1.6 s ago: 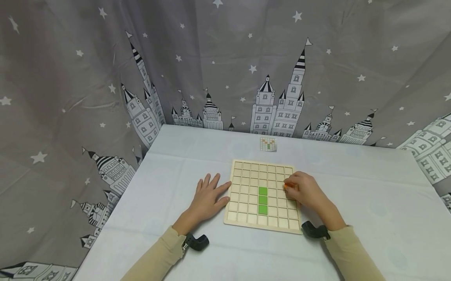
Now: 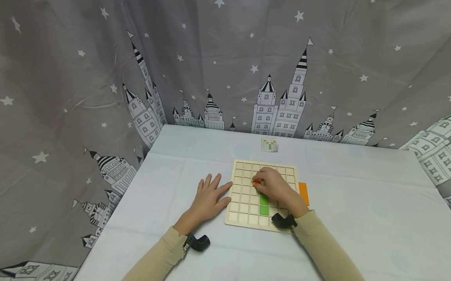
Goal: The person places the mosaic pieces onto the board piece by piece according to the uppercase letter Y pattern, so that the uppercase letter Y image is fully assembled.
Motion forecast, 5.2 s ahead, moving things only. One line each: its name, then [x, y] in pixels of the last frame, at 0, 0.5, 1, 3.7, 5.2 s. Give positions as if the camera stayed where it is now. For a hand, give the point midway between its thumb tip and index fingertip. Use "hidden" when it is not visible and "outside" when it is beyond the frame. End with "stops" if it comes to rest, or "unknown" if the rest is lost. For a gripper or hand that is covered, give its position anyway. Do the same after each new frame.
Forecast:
right hand: [245, 182] [244, 183] [244, 182] [293, 184] [290, 184]

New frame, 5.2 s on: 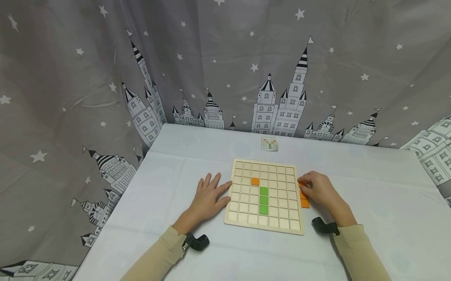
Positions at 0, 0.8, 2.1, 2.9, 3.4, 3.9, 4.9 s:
orange square mosaic tile: [302, 185] [303, 185] [278, 176] [253, 171] [247, 171] stops
right hand: [290, 183] [290, 184] [265, 177] [238, 173] stops

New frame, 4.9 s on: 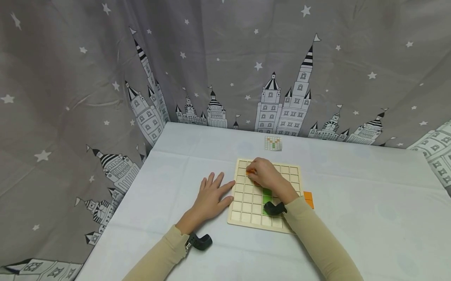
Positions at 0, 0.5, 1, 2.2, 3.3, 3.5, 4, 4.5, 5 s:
right hand: [238, 173] [246, 171] [271, 174] [299, 194] stops

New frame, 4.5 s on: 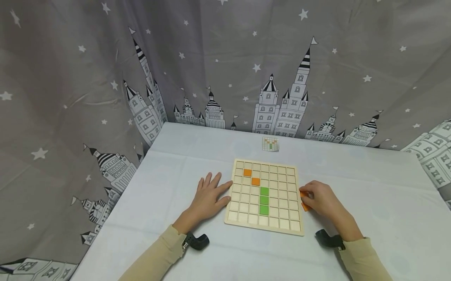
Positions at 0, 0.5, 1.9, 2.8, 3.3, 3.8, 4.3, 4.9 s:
orange square mosaic tile: [305, 194] [305, 194] [283, 179] [274, 183] stops
right hand: [292, 194] [293, 193] [270, 180] [262, 184] [262, 183] [262, 183] [262, 183] [272, 181]

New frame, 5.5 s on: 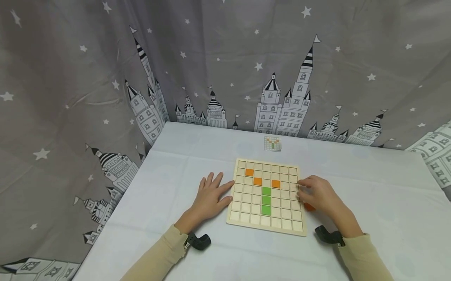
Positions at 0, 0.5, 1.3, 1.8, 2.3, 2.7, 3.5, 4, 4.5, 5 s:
orange square mosaic tile: [309, 207] [309, 207] [309, 204] [309, 202] [309, 202] [309, 202] [307, 191] [296, 181] [288, 177] [286, 176]
right hand: [289, 188] [297, 195] [296, 203] [296, 202] [296, 202] [296, 201] [294, 190] [282, 181] [274, 177] [273, 176]

